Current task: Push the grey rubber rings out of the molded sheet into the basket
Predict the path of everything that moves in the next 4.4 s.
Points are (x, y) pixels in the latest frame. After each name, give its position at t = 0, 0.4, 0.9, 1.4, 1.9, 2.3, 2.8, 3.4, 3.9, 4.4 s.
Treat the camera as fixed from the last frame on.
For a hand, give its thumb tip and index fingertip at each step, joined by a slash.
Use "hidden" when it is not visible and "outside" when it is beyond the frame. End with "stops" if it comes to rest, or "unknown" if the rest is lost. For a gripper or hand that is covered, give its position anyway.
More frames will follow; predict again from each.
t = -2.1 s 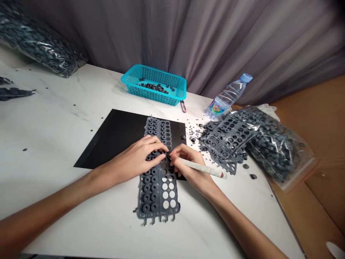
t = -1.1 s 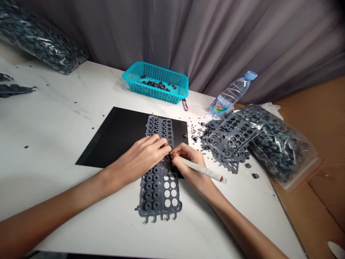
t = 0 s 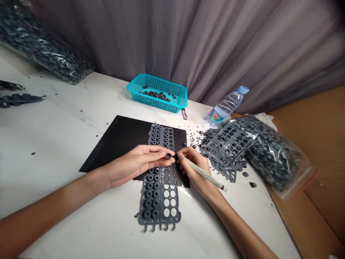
white pen-shaped craft knife: (202, 173) (201, 166) (206, 170) (204, 170) (196, 173) (200, 171) (200, 169) (196, 167) (195, 172) (200, 169)
grey rubber ring: (169, 156) (169, 155) (170, 156) (169, 155) (162, 124) hidden hidden hidden hidden hidden
grey rubber ring: hidden hidden hidden hidden hidden hidden (169, 157) (169, 157) (170, 157) (164, 141)
left hand: (167, 152)/(174, 153) (166, 153)/(173, 151) (167, 154)/(173, 153) (166, 152)/(173, 152) (163, 125)/(167, 121) (168, 102)/(176, 98) (167, 156)/(170, 155) (166, 157)/(168, 157) (167, 149)/(171, 153) (163, 140)/(166, 139)
right hand: (179, 154)/(179, 159) (183, 147)/(181, 144) (190, 148)/(188, 139) (191, 148)/(197, 136) (180, 153)/(178, 153) (182, 151)/(178, 157) (176, 156)/(176, 160) (174, 159)/(174, 160) (173, 160)/(174, 163) (177, 153)/(177, 157)

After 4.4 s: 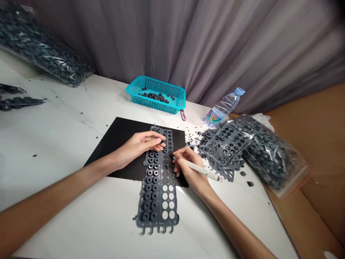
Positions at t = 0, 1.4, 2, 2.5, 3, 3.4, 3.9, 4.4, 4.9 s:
white pen-shaped craft knife: (198, 169) (201, 173) (197, 172) (195, 172) (195, 173) (192, 176) (198, 172) (198, 172) (195, 172)
grey rubber ring: hidden (167, 159) (167, 159) (167, 159) (165, 159) (162, 143) (162, 145) (164, 151) (165, 152)
left hand: (162, 141)/(165, 140) (162, 159)/(167, 159) (163, 158)/(167, 158) (163, 159)/(166, 159) (164, 160)/(166, 159) (160, 143)/(162, 146) (161, 142)/(166, 143) (164, 147)/(169, 149) (164, 148)/(170, 151)
right hand: (176, 154)/(176, 157) (175, 163)/(176, 161) (172, 159)/(173, 161) (170, 163)/(170, 164) (170, 162)/(171, 165) (170, 164)/(173, 169) (173, 155)/(173, 158) stops

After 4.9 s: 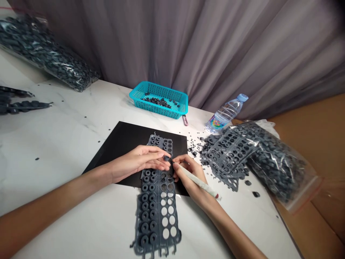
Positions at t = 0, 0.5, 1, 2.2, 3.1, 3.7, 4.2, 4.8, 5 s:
white pen-shaped craft knife: (197, 181) (196, 180) (195, 179) (193, 175) (195, 176) (193, 179) (204, 173) (198, 174) (199, 174)
teal plastic basket: (159, 100) (159, 100) (158, 101) (158, 109) stops
left hand: (166, 154)/(171, 157) (170, 101)/(176, 97) (154, 113)/(158, 108) (162, 165)/(167, 162) (163, 165)/(166, 163) (163, 165)/(165, 165) (165, 161)/(167, 161) stops
right hand: (174, 162)/(174, 163) (174, 161)/(174, 162) (174, 161)/(173, 162) (171, 168)/(171, 166) (170, 165)/(171, 167) (171, 168)/(171, 170) (178, 157)/(178, 159) (171, 163)/(174, 162) (171, 163)/(174, 166)

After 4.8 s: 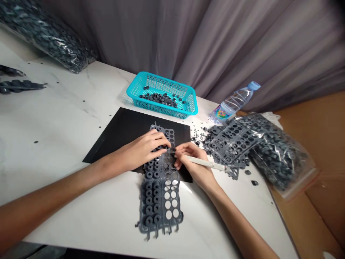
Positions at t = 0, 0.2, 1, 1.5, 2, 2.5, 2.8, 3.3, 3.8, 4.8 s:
white pen-shaped craft knife: (202, 162) (203, 162) (198, 164) (192, 170) (201, 167) (198, 167) (198, 165) (199, 165) (192, 171) (200, 166)
right hand: (175, 151)/(177, 150) (175, 151)/(177, 154) (174, 152)/(175, 154) (172, 155)/(173, 159) (176, 152)/(177, 150) (173, 152)/(174, 155) (173, 153)/(173, 155) (172, 153)/(173, 155) (171, 156)/(175, 161) (173, 153)/(174, 153)

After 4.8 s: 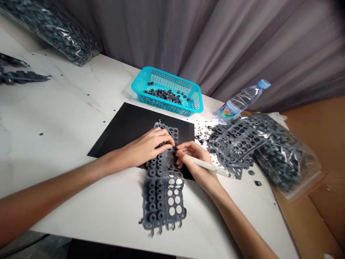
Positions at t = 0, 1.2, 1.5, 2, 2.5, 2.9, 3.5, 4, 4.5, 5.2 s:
white pen-shaped craft knife: (204, 165) (194, 173) (206, 167) (205, 165) (206, 165) (205, 168) (203, 170) (202, 170) (202, 178) (212, 167)
grey rubber ring: hidden hidden hidden hidden hidden hidden (170, 153) (172, 152) (171, 136) (174, 143)
left hand: (173, 146)/(173, 148) (170, 148)/(175, 151) (174, 145)/(174, 147) (171, 150)/(173, 150) (169, 147)/(170, 148) (168, 152)/(174, 152) (167, 153)/(172, 152) (166, 153)/(170, 155) (168, 134)/(168, 137) (175, 141)/(177, 145)
right hand: (177, 150)/(178, 150) (176, 152)/(178, 159) (183, 147)/(183, 152) (180, 152)/(178, 151) (180, 149)/(179, 151) (178, 154)/(179, 154) (177, 157)/(178, 157) (177, 158)/(178, 159) (175, 156)/(176, 161) (189, 144)/(188, 150)

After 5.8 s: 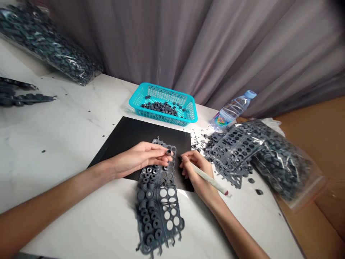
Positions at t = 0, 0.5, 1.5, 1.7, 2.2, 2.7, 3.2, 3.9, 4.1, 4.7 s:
white pen-shaped craft knife: (207, 178) (204, 176) (199, 168) (198, 170) (196, 170) (197, 173) stops
grey rubber ring: (169, 153) (168, 121) hidden hidden hidden hidden hidden hidden hidden hidden
left hand: (167, 151)/(172, 154) (168, 119)/(172, 120) (165, 159)/(169, 154) (164, 160)/(168, 156) (164, 158)/(167, 157) (164, 158)/(168, 157) (164, 154)/(167, 159) (165, 157)/(170, 160) stops
right hand: (183, 155)/(183, 161) (182, 154)/(182, 160) (174, 157)/(175, 159) (172, 159)/(173, 161) (171, 160)/(172, 161) (172, 161)/(172, 163) (170, 161)/(172, 165) (172, 160)/(174, 161) stops

